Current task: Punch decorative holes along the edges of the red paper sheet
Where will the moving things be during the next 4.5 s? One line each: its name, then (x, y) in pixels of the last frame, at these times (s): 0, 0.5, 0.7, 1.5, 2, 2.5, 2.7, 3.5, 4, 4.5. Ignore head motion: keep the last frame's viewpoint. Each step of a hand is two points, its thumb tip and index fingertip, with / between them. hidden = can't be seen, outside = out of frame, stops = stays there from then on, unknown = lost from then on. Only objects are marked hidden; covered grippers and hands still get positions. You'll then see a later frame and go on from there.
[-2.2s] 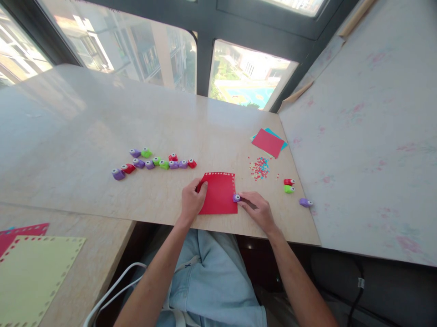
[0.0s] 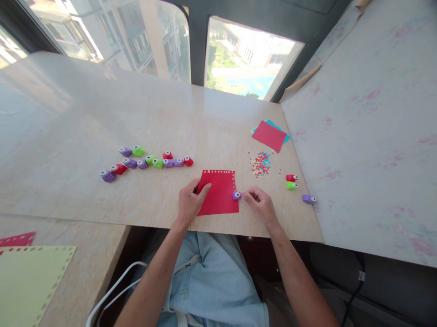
red paper sheet with punched edges: (218, 193) (219, 192) (218, 192) (217, 193) (210, 190) (211, 190) (212, 190) (202, 187) (206, 200) (205, 200)
purple craft punch: (236, 195) (236, 195) (236, 195) (237, 195) (240, 191) (276, 182) (276, 184) (241, 189) (239, 182) (194, 165)
left hand: (209, 185)/(208, 185) (208, 185)/(207, 187) (208, 184)/(207, 188) (207, 186)/(204, 191) (197, 183)/(197, 190) (198, 183)/(197, 189) (198, 183)/(198, 189) (185, 182)/(185, 180) (191, 192)/(192, 191) (190, 192)/(191, 189)
right hand: (243, 193)/(246, 200) (236, 193)/(247, 202) (236, 193)/(246, 202) (239, 192)/(249, 200) (237, 194)/(238, 188) (274, 183)/(275, 182) (280, 183)/(275, 184) (238, 193)/(239, 184) (239, 186)/(237, 178) (227, 184)/(223, 181)

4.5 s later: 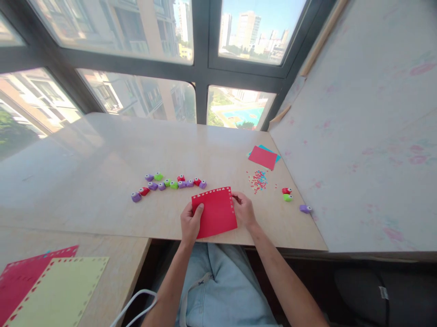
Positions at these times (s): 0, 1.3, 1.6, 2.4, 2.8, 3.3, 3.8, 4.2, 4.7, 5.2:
green craft punch: (287, 197) (282, 197) (277, 198) (249, 209) (240, 211) stops
left hand: (202, 204)/(202, 203) (205, 205)/(203, 204) (206, 205)/(204, 205) (211, 205)/(209, 211) stops
right hand: (231, 197)/(228, 195) (289, 200)/(285, 201) (285, 202)/(283, 197) (244, 213)/(249, 209) (239, 215)/(238, 207) stops

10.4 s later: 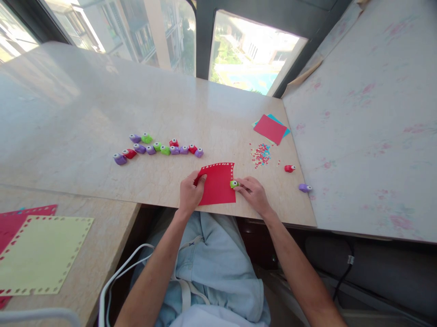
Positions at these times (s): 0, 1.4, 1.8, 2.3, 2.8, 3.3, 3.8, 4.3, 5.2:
green craft punch: (234, 184) (233, 185) (234, 185) (233, 185) (232, 185) (233, 186) (233, 186) (265, 169) (265, 168)
right hand: (236, 187)/(233, 181) (237, 182)/(243, 190) (234, 182)/(246, 188) (233, 182)/(245, 190) (232, 184)/(244, 189) (234, 183)/(245, 189) (231, 190)/(233, 180) (267, 171)/(262, 175) (266, 169)/(260, 167)

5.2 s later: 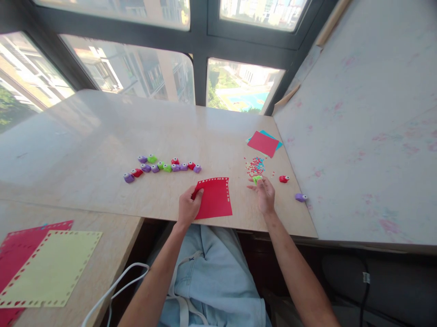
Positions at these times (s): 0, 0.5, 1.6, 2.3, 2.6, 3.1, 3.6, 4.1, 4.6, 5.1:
green craft punch: (257, 179) (260, 176) (197, 175) stops
red craft punch: (284, 179) (284, 179) (284, 179) (284, 179) (284, 179) (283, 178) (272, 186) (241, 194) (235, 192) (236, 190)

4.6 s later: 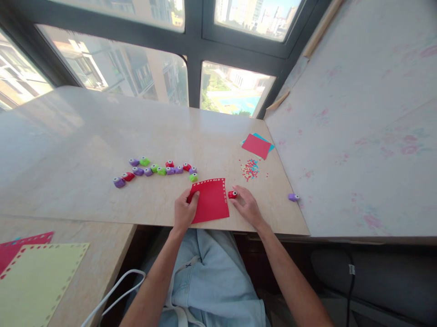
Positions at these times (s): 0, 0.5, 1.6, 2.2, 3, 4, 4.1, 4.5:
red paper sheet with punched edges: (210, 201) (210, 201) (208, 201) (209, 200) (212, 192) stops
left hand: (198, 193)/(198, 197) (198, 193)/(198, 196) (196, 193)/(197, 195) (196, 193)/(197, 193) (198, 186)/(200, 186) stops
right hand: (234, 199)/(231, 187) (240, 197)/(231, 187) (235, 200)/(224, 194) (230, 204)/(232, 197) (232, 197)/(232, 193) stops

